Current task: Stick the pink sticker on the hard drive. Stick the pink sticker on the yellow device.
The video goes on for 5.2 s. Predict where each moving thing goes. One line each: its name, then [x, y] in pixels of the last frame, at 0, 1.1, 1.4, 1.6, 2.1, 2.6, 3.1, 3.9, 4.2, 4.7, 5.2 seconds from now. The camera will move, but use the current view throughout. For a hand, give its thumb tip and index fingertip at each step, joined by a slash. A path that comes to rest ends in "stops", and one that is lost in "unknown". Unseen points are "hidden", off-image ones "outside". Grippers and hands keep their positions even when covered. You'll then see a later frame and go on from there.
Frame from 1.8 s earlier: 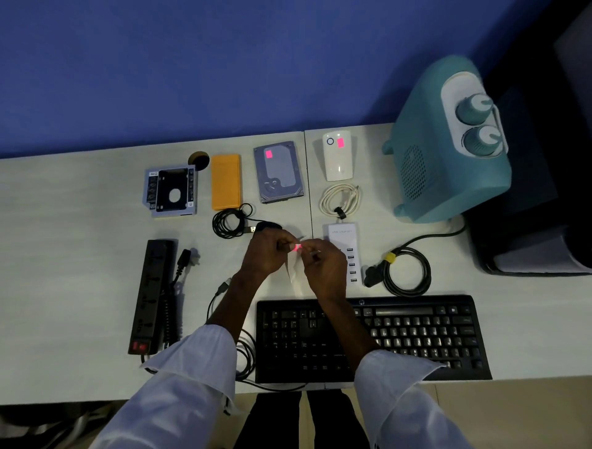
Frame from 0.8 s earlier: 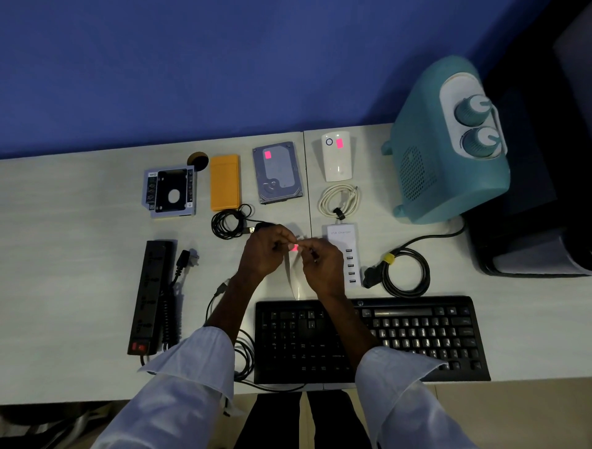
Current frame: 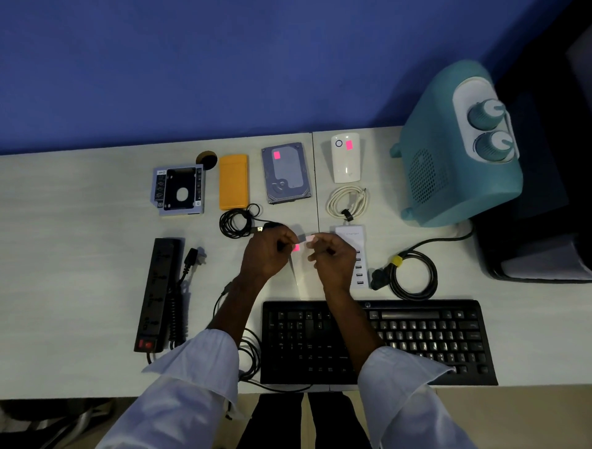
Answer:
white sticker backing sheet: [300, 268] [301, 237] [301, 237] [301, 237] [301, 237] [301, 237] [301, 237] [300, 257] [307, 249] [299, 266] [300, 268]
pink sticker: [310, 238] [253, 169] [238, 162] [224, 166] [224, 168] hidden hidden hidden hidden hidden hidden
yellow power bank: [233, 181] [235, 173] [226, 172] [224, 175] [226, 178] [226, 160] [245, 173] [245, 178] stops
left hand: [291, 245]/[296, 242] [250, 188]/[226, 166] [215, 170]/[228, 166] [211, 174]/[231, 170] [212, 173]/[232, 175] [226, 166]/[224, 157] [262, 187]/[242, 165] [301, 267]/[292, 240] [297, 252]/[294, 238] [295, 240]/[295, 237] [296, 247]/[294, 237]
right hand: [316, 243]/[311, 238] [254, 172]/[253, 169] [240, 163]/[242, 160] [227, 162]/[230, 162] [225, 164]/[232, 161] [243, 173]/[258, 171] [309, 203]/[313, 191] [307, 265]/[306, 243] [305, 255]/[307, 244] [301, 248]/[307, 237] [301, 241]/[303, 234]

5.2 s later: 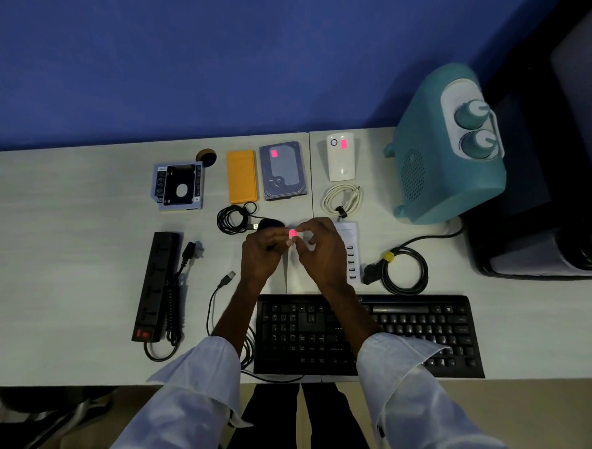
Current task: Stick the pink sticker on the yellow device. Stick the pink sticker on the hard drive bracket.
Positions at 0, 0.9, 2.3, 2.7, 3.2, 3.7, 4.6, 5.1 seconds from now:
pink sticker: [292, 233] [290, 236] [231, 205] [216, 189] [184, 169] [164, 179] hidden hidden
silver and black hard drive bracket: [178, 185] [178, 185] [178, 185] [179, 183] [162, 165] [171, 180] [174, 179] [177, 188]
left hand: [289, 241]/[288, 231] [283, 248]/[288, 234] [211, 203]/[190, 193] [210, 189]/[165, 174] [140, 153]/[171, 156] [165, 163]/[179, 175] [200, 181]/[168, 172] [207, 192]/[168, 178]
right hand: [294, 235]/[296, 228] [287, 237]/[294, 232] [233, 204]/[228, 199] [211, 185]/[212, 184] [181, 165]/[181, 163] [162, 172]/[163, 169] [235, 205]/[240, 194] [282, 213]/[285, 204]

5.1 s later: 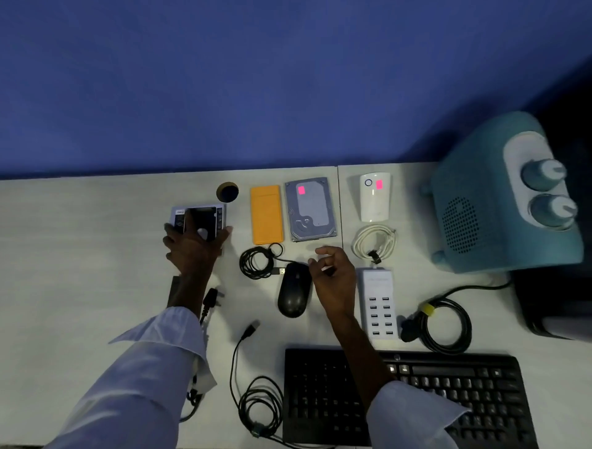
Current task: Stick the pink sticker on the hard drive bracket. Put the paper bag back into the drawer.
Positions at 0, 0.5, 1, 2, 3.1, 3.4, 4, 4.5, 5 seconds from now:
white sticker backing sheet: [324, 319] [324, 319] [324, 319] [332, 300] [511, 302] outside outside outside outside
left hand: [230, 232]/[188, 216] [301, 297]/[292, 278] [341, 336]/[316, 318] [341, 338]/[328, 327] [541, 340]/[534, 324] outside outside outside unknown
right hand: [313, 261]/[318, 253] [337, 312]/[342, 298] [345, 342]/[348, 316] [344, 324]/[346, 318] [581, 333]/[577, 326] outside outside outside outside

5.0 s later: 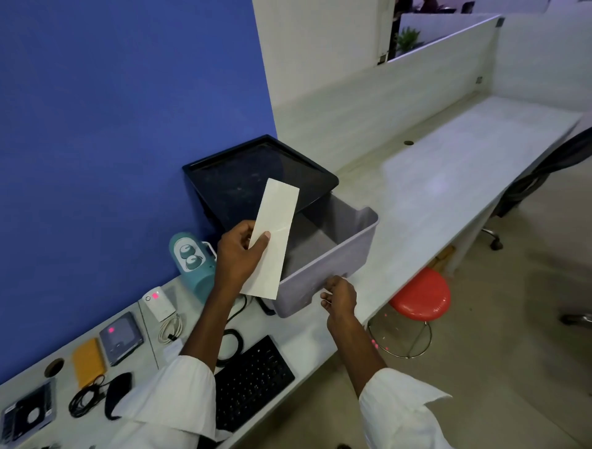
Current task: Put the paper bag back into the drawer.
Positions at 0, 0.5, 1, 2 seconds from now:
white sticker backing sheet: [271, 239] [314, 244] [321, 248] hidden
grey plastic drawer: [319, 252] [313, 256] [311, 258] [296, 241]
left hand: [267, 234]/[263, 231] [304, 248]/[302, 236] [305, 262]/[305, 250] [265, 222]/[266, 213]
right hand: [326, 280]/[325, 284] [332, 279]/[330, 279] [328, 277]/[338, 278] [281, 256]/[305, 240]

